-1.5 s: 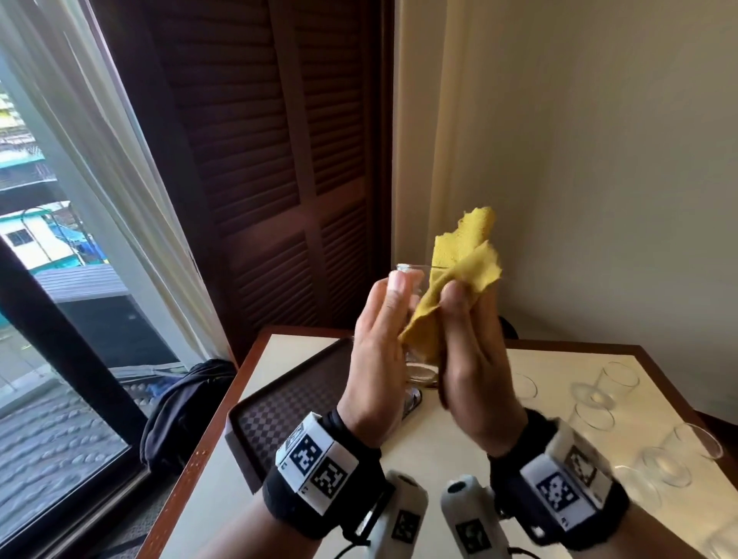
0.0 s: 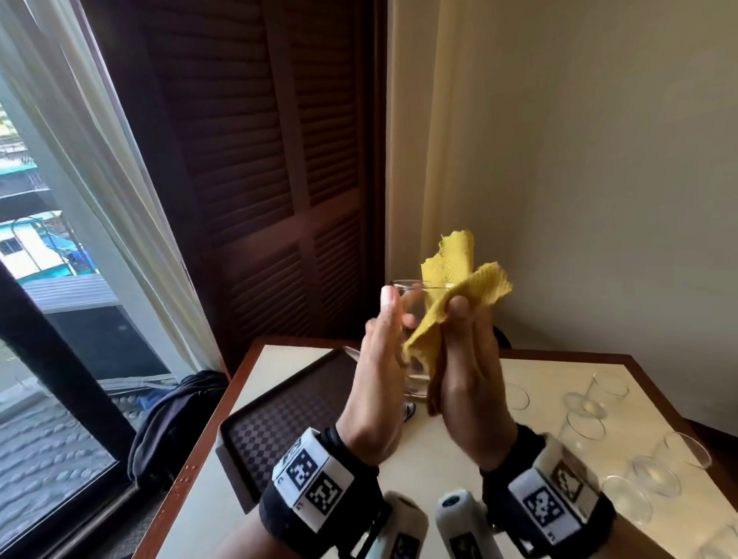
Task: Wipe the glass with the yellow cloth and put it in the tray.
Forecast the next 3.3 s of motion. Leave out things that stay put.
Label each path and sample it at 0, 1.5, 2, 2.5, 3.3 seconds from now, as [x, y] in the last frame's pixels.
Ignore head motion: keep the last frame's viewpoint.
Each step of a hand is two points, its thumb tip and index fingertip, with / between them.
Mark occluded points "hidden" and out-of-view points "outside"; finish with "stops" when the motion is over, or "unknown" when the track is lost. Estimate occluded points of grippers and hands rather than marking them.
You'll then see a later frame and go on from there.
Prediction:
yellow cloth: [457, 288] [435, 365] [411, 373] [407, 356] [420, 401]
clear drinking glass: [417, 334] [391, 323] [388, 357] [388, 361] [392, 346]
left hand: [394, 286]/[431, 291] [417, 346]/[385, 294] [391, 383]/[408, 328] [404, 400]/[400, 338] [427, 372]/[390, 312]
right hand: [458, 304]/[428, 288] [437, 345]/[413, 341] [419, 371]/[398, 365] [443, 392]/[407, 364] [437, 358]/[397, 354]

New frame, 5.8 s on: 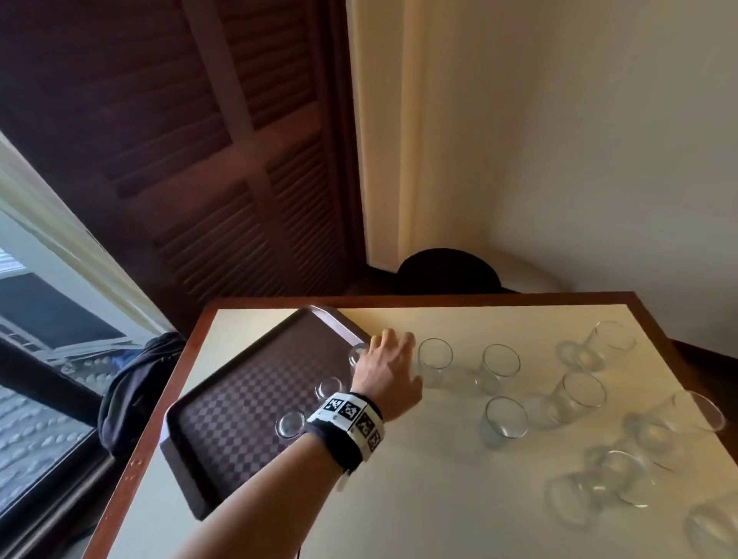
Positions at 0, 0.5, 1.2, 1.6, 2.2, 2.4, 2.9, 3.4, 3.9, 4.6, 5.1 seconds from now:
yellow cloth: hidden hidden [452, 419] [359, 485] [246, 366] [324, 298] [391, 321] [398, 331] [360, 379] [356, 358] [369, 344]
clear drinking glass: [435, 361] [433, 374] [421, 439] [340, 436] [279, 443] [313, 405] [322, 384] [329, 372] [307, 364] [292, 344] [303, 355]

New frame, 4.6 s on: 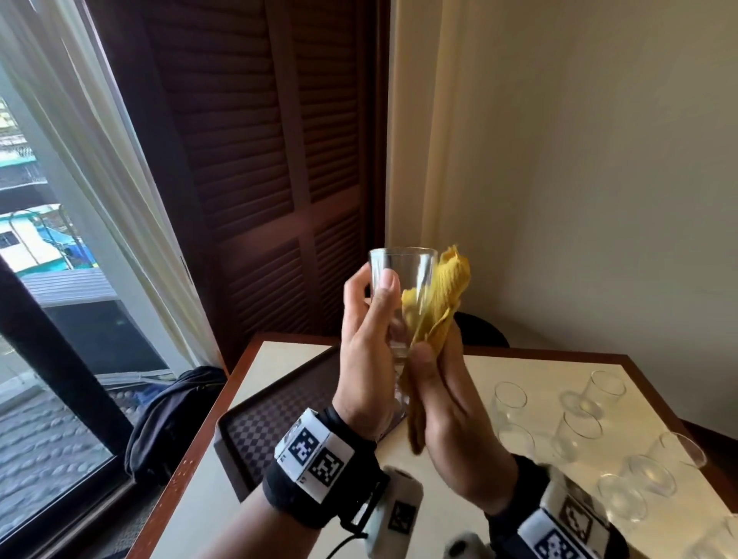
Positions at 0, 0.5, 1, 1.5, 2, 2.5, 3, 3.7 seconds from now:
yellow cloth: [438, 302] [450, 287] [486, 258] [469, 267] [442, 315] [437, 354] [443, 388] [440, 395]
clear drinking glass: [402, 300] [410, 303] [439, 328] [429, 330] [413, 355] [404, 368] [398, 338] [403, 351]
left hand: [395, 273]/[401, 269] [410, 286]/[407, 277] [399, 292]/[440, 303] [419, 290]/[444, 306] [446, 368]/[430, 320] [404, 403]/[421, 338] [429, 378]/[390, 305] [440, 381]/[395, 318]
right hand: [425, 339]/[418, 287] [433, 329]/[425, 273] [475, 286]/[470, 247] [461, 297]/[448, 261] [455, 305]/[428, 314] [446, 365]/[423, 356] [455, 348]/[414, 344] [443, 346]/[397, 346]

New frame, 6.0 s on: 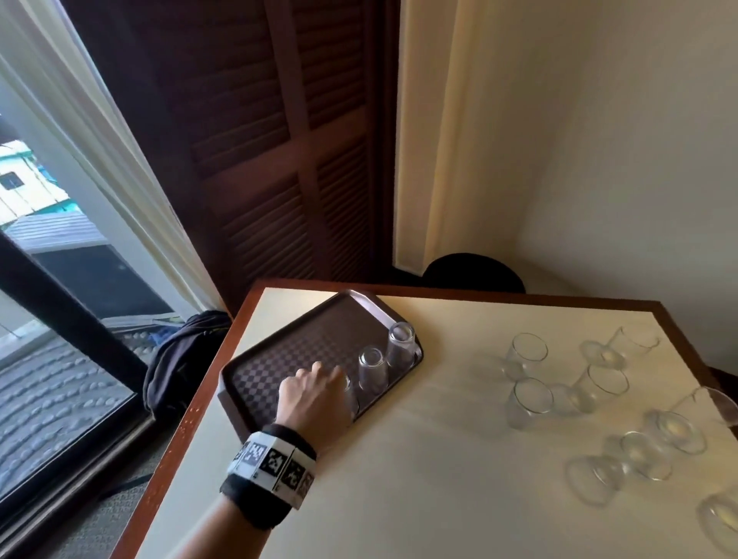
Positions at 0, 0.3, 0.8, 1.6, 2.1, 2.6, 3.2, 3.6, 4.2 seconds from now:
yellow cloth: hidden hidden hidden [492, 356] [460, 278] [524, 221] [450, 228] [531, 226] [517, 285]
clear drinking glass: [529, 402] [529, 402] [513, 385] [458, 328] [417, 291] [474, 342] [429, 306] [472, 317] [455, 287]

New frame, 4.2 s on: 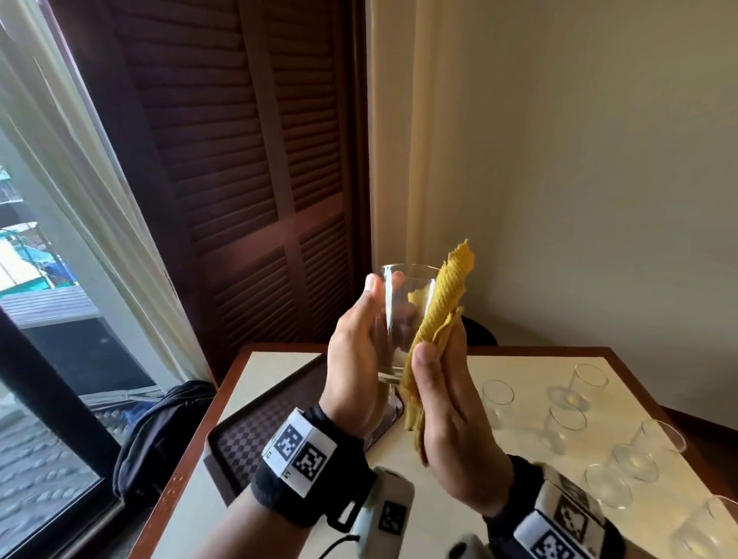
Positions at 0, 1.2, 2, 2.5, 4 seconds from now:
yellow cloth: [441, 317] [436, 252] [448, 261] [422, 308] [443, 397]
clear drinking glass: [405, 323] [403, 320] [418, 327] [419, 357] [404, 339]
left hand: [373, 277]/[425, 286] [364, 283]/[408, 291] [373, 279]/[421, 293] [464, 364]/[461, 334] [433, 365]/[395, 310]
right hand: [427, 345]/[419, 291] [431, 280]/[411, 258] [451, 289]/[419, 268] [462, 290]/[416, 311] [447, 343]/[405, 337]

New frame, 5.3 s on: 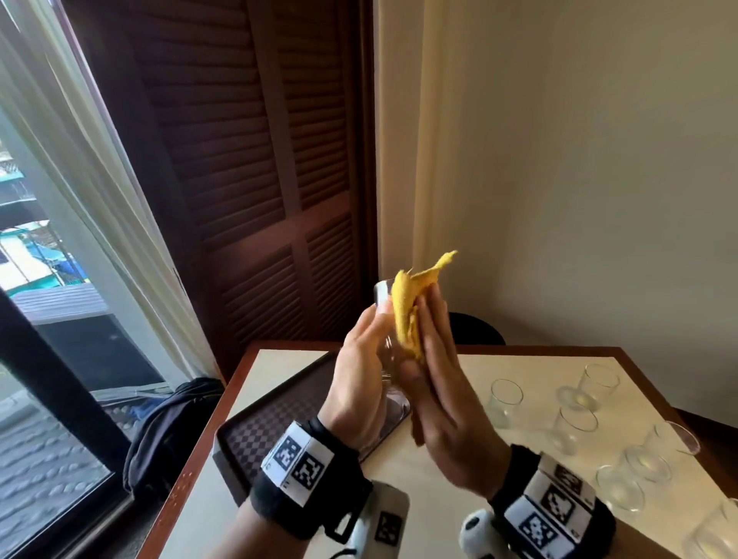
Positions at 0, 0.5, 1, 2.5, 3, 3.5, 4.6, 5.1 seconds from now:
yellow cloth: [413, 297] [395, 289] hidden hidden hidden hidden [426, 295] [436, 265]
clear drinking glass: [391, 332] [390, 346] hidden [367, 370] [367, 370] hidden hidden hidden
clear drinking glass: [504, 402] [504, 402] [504, 402] [504, 402] hidden hidden [396, 336] [408, 325]
left hand: [390, 303]/[424, 309] [381, 324]/[426, 323] unknown
right hand: [409, 362]/[423, 297] [405, 342]/[401, 295] unknown

